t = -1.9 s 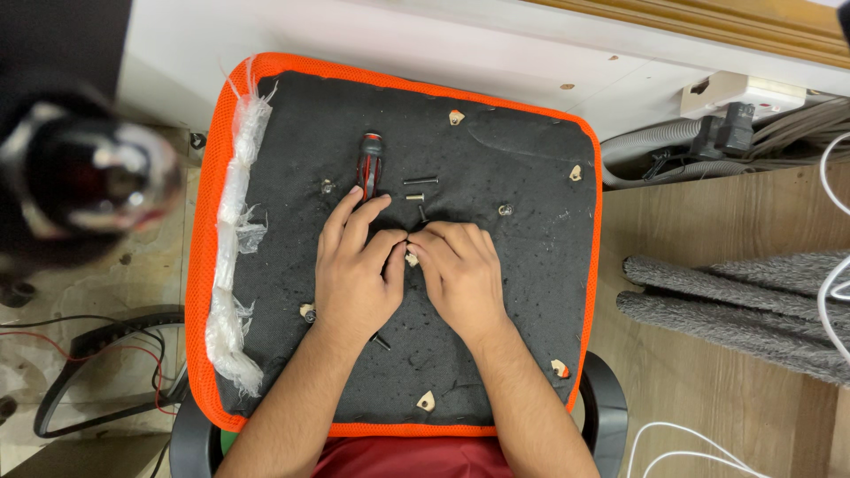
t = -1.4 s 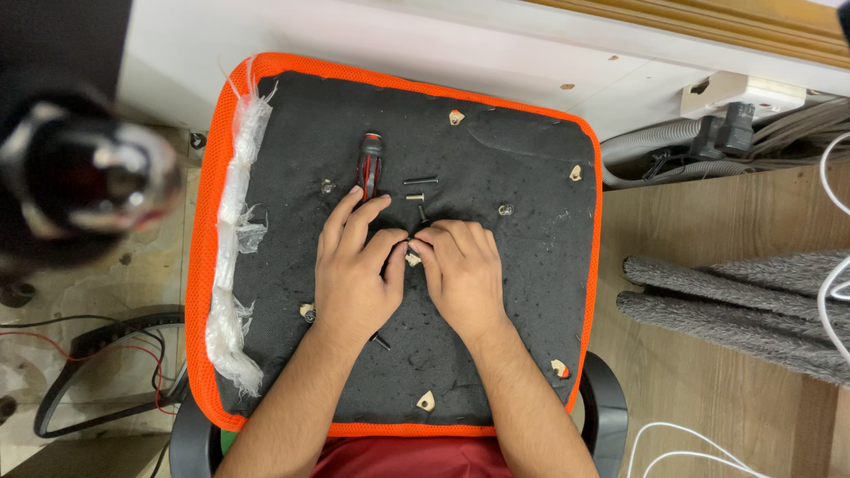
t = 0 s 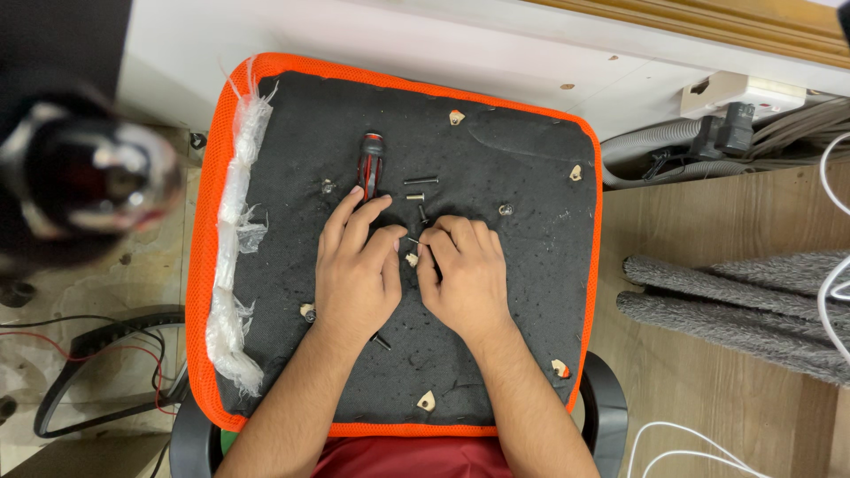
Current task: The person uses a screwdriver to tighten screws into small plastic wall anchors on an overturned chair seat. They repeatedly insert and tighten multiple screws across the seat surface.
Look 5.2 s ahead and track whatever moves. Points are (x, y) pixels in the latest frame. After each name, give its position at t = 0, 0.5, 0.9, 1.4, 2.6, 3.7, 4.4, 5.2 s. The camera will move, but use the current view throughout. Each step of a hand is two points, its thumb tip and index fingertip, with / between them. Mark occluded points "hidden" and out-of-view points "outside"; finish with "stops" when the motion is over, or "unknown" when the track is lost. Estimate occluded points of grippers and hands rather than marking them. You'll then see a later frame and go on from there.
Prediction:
right hand: (425, 248)/(426, 239) (423, 248)/(426, 242) (420, 250)/(423, 242) (421, 250)/(421, 242) (417, 250)/(416, 241) (416, 239)/(412, 231) (424, 236)/(408, 214) (424, 239)/(407, 218)

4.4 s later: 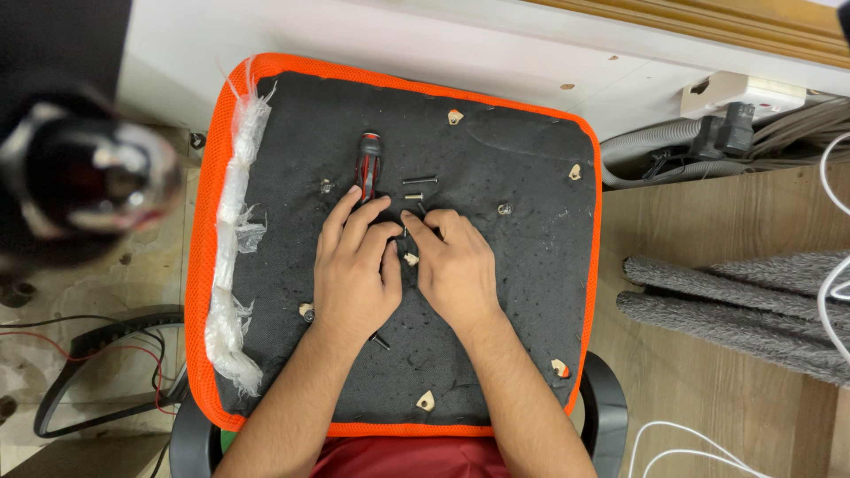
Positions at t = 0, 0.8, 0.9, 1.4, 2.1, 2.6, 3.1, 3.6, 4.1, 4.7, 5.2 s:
right hand: (423, 236)/(407, 213) (424, 239)/(406, 218) (423, 238)/(407, 219) (420, 238)/(408, 224) (420, 241)/(408, 232) (422, 239)/(411, 234) (409, 239)/(409, 227) stops

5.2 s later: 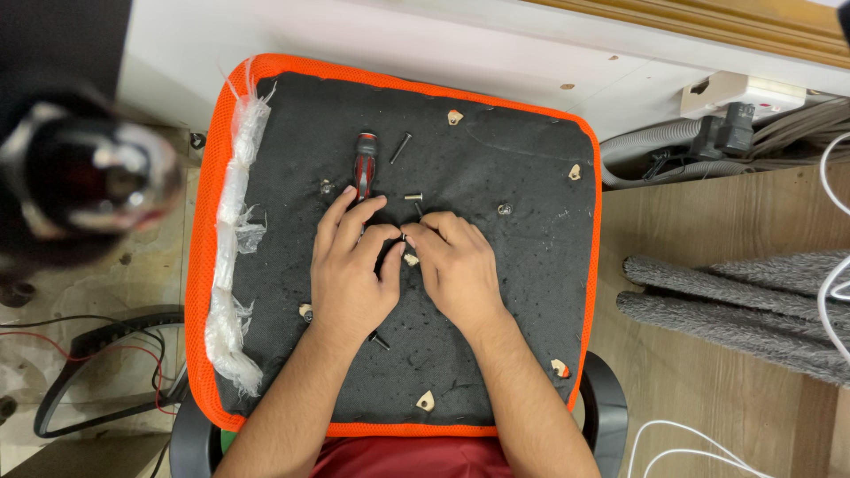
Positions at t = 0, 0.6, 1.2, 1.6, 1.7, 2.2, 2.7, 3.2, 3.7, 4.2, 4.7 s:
red and black screwdriver: (364, 169) (364, 169) (364, 169) (364, 169) (364, 169) (364, 169) (364, 169) (364, 169) (364, 169) (365, 184) (453, 234)
left hand: (399, 244)/(394, 235) (400, 244)/(394, 234) (391, 241)/(393, 235) (391, 242)/(395, 234) (391, 242)/(395, 234) (392, 243)/(394, 236) (409, 247)/(397, 239) (407, 245)/(400, 239) (398, 248)/(392, 235) (369, 225)/(345, 194) (423, 265)/(413, 234)
right hand: (413, 240)/(407, 228) (415, 241)/(406, 226) (413, 243)/(411, 232) (412, 242)/(413, 233) (411, 243)/(412, 232) (413, 243)/(409, 234) (425, 249)/(404, 238) (419, 244)/(407, 234) (424, 249)/(408, 234) (422, 248)/(405, 230) (455, 240)/(445, 224)

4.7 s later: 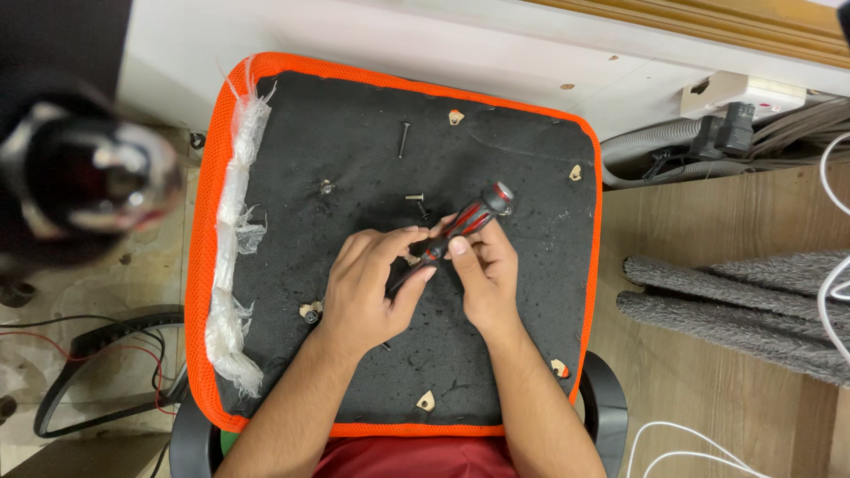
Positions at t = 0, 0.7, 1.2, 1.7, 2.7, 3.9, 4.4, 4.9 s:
red and black screwdriver: (454, 234) (524, 218) (518, 219) (513, 219) (504, 214) (484, 209) stops
left hand: (424, 264)/(414, 233) (405, 246)/(408, 232) (407, 239)/(405, 231) (404, 246)/(407, 234) stops
right hand: (456, 239)/(446, 223) (530, 221)/(538, 200) (523, 221)/(530, 200) (520, 222)/(527, 199) (478, 226)/(501, 184) (424, 232)/(426, 228) (423, 235)/(425, 229) (424, 233)/(418, 225)

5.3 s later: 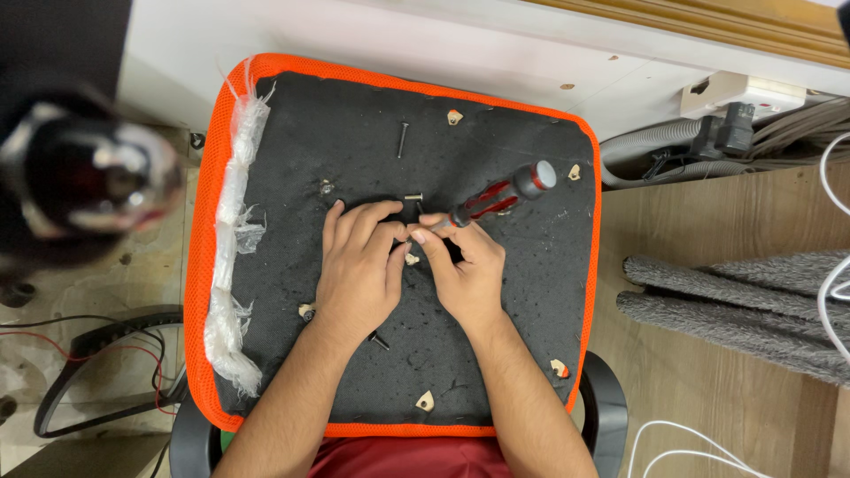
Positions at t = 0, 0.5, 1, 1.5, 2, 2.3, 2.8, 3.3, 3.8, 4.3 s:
red and black screwdriver: (485, 203) (494, 213) (494, 217) (488, 237) (501, 212) (501, 216) (485, 210) (490, 219) (497, 207) (500, 212)

